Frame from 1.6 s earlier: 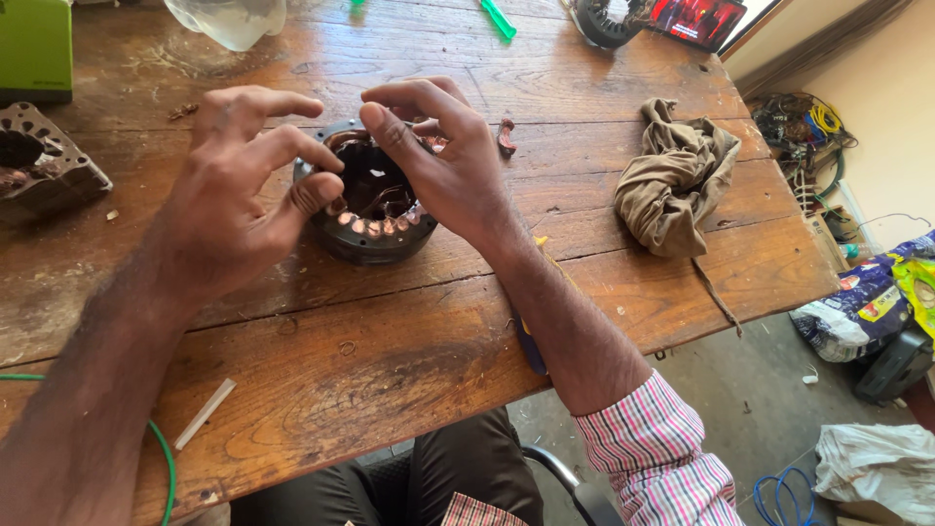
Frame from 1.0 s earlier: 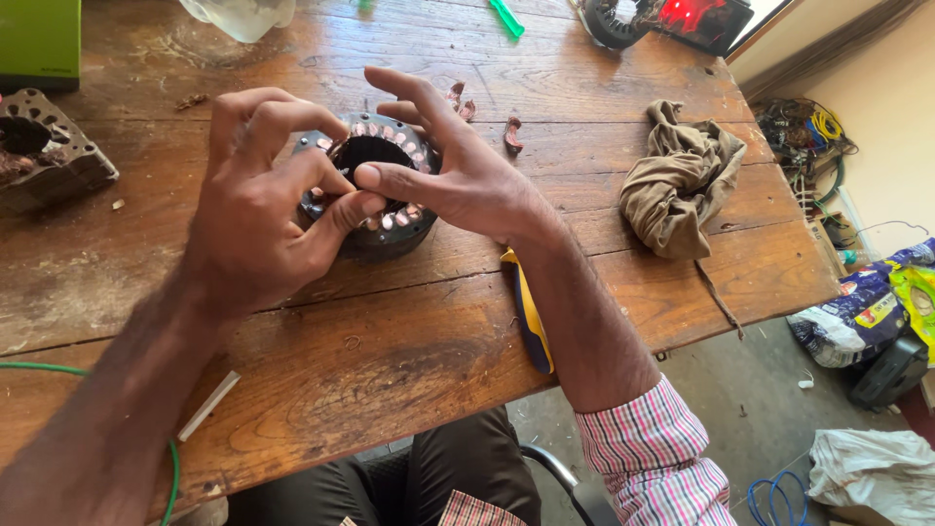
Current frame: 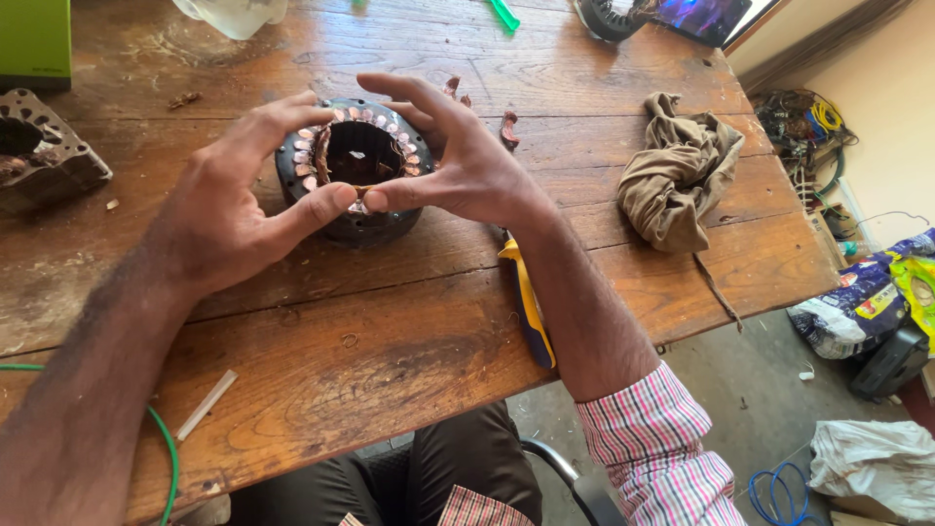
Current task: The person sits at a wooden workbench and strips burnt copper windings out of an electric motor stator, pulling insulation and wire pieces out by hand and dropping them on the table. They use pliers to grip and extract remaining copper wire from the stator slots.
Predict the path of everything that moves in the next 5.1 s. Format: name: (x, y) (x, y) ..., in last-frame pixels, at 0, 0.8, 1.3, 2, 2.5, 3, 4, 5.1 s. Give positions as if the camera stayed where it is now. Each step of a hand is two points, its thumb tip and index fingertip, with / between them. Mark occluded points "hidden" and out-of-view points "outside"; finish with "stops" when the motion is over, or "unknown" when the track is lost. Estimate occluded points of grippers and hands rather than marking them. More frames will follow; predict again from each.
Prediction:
left hand: (343, 201)/(322, 114) (349, 195)/(320, 125) (324, 181)/(325, 119) (314, 171)/(305, 129) (352, 209)/(361, 178) (310, 158)/(282, 108) (316, 182)/(277, 162) (287, 193)/(310, 164)
right hand: (372, 212)/(360, 76) (368, 195)/(363, 80) (386, 145)/(364, 97) (351, 189)/(339, 155) (358, 190)/(348, 157) (357, 190)/(346, 159) (366, 187)/(353, 158) (364, 186)/(351, 159)

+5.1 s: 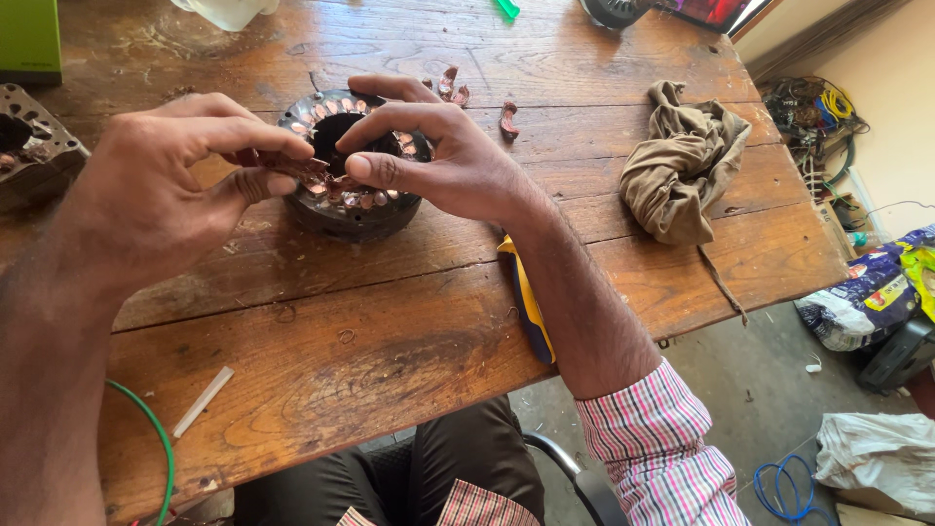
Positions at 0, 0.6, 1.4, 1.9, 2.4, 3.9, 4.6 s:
left hand: (278, 187)/(302, 158) (308, 180)/(294, 152) (316, 201)/(318, 154) (328, 240)/(320, 169) (352, 243)/(324, 172) (333, 194)/(303, 139) (339, 219)/(303, 148)
right hand: (356, 179)/(344, 152) (355, 178)/(344, 152) (356, 177)/(342, 151) (357, 176)/(345, 150) (358, 179)/(346, 151) (358, 181)/(362, 173) (358, 179)/(362, 172)

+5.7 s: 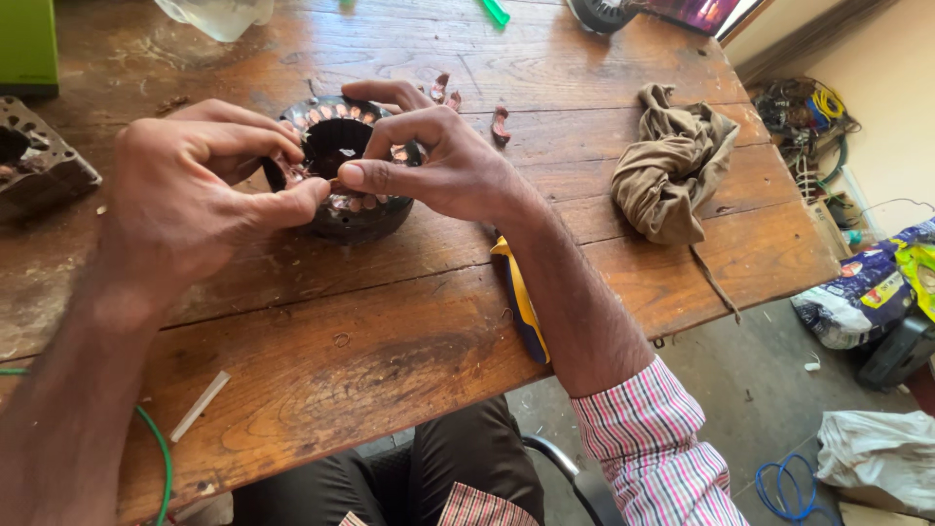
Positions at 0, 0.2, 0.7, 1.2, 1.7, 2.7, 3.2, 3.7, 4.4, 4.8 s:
curved copper winding piece: hidden hidden hidden (303, 156) (316, 159) (303, 156) (306, 148) (319, 148) (423, 166) (423, 166)
left hand: (315, 194)/(295, 148) (327, 236)/(289, 149) (281, 167)/(288, 132) (272, 167)/(293, 141) (283, 182)/(294, 153) (305, 163)/(303, 142) (293, 159)/(294, 126) (297, 158)/(284, 141) (344, 199)/(332, 138) (350, 194)/(339, 175)
right hand: (352, 189)/(362, 185) (350, 187)/(358, 183) (346, 187)/(355, 186) (347, 188)/(353, 183) (341, 212)/(336, 178) (323, 169)/(316, 153) (338, 189)/(339, 157) (330, 168)/(344, 146) (367, 137)/(355, 128) (369, 143)/(356, 137)

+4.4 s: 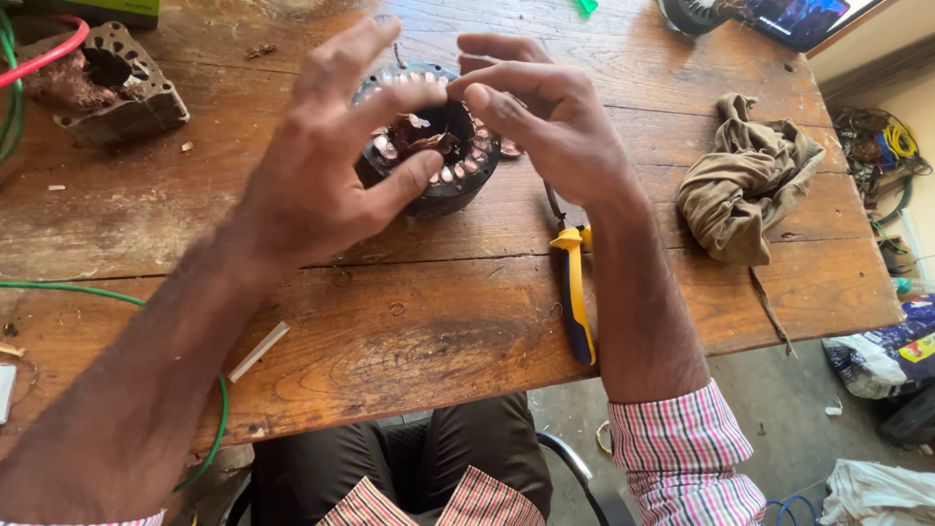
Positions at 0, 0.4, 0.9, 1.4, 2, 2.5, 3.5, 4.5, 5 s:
short copper winding piece: hidden hidden (398, 122) (392, 123) (465, 96) hidden hidden hidden hidden
left hand: (435, 167)/(434, 103) (441, 163)/(431, 143) (367, 79)/(351, 81) (358, 70)/(339, 76) (402, 106)/(388, 94) (472, 134)/(440, 104) (471, 126)/(449, 91) (477, 100)/(463, 76) (470, 106)/(458, 80)
right hand: (472, 106)/(454, 96) (470, 113)/(452, 106) (448, 134)/(426, 123) (432, 126)/(421, 125) (487, 52)/(460, 87) (483, 54)/(455, 88) (483, 72)/(449, 82) (479, 68)/(473, 63) (486, 78)/(475, 68)

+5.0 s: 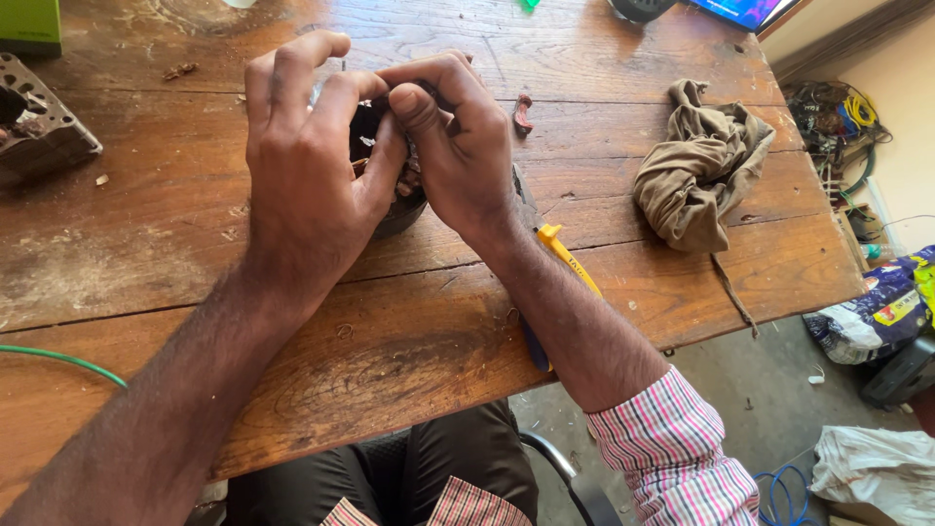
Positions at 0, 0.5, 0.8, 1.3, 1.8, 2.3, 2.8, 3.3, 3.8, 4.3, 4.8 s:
copper wire bundle: hidden hidden hidden hidden (349, 172) (319, 148) (311, 141) (328, 162) (330, 166) (333, 170) hidden
left hand: (387, 119)/(370, 94) (392, 125)/(368, 104) (393, 132)/(367, 116) (420, 116)/(370, 82) (331, 111)/(323, 94) (354, 176)/(334, 151) (344, 162)/(337, 136) (325, 130)/(310, 123) (352, 172)/(368, 160) (379, 192)/(355, 175) (392, 182)/(376, 169)
right hand: (398, 90)/(390, 79) (401, 92)/(387, 86) (406, 88)/(390, 95) (428, 79)/(401, 77) (482, 45)/(491, 52) (450, 69)/(474, 33) (444, 76)/(464, 44) (441, 75)/(458, 43) stops

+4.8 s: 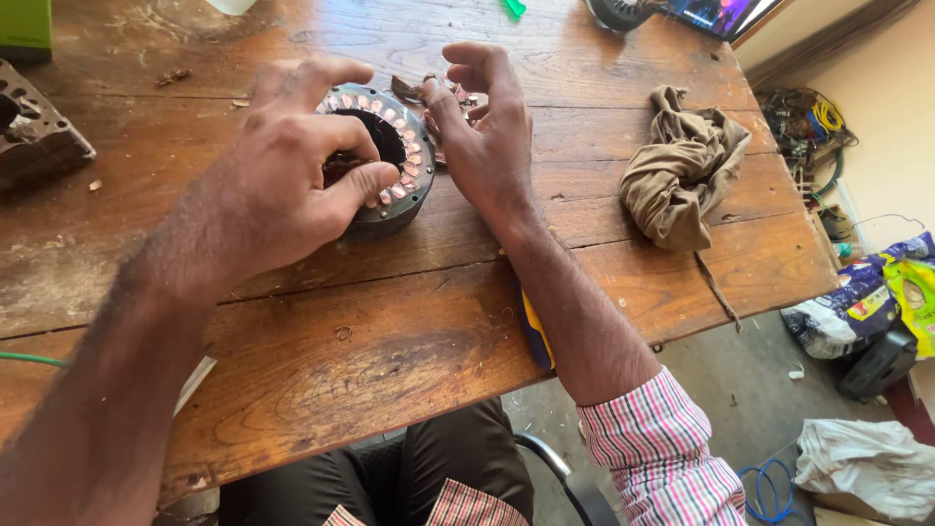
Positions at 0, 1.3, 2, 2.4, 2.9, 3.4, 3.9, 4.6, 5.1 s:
black round motor stator: (362, 161) (362, 161) (362, 161) (362, 161) (362, 161) (362, 161) (362, 161) (382, 162) (381, 143)
copper wire bundle: hidden hidden (334, 150) (324, 138) (316, 120) (335, 123) (361, 124) (371, 126) (372, 133)
left hand: (392, 183)/(375, 171) (381, 139)/(374, 147) (326, 132)/(323, 116) (339, 130)/(333, 103) (324, 108)/(328, 89) (357, 121)/(344, 85) (327, 129)/(349, 110) (349, 95)/(333, 141) (362, 107)/(357, 140)
right hand: (432, 85)/(451, 52) (427, 78)/(443, 57) (357, 166)/(368, 156) (357, 189)/(382, 191) (366, 168)/(370, 175) (360, 167)/(345, 126) (370, 149)/(380, 139) (366, 158)/(376, 150) (366, 150)/(372, 127)

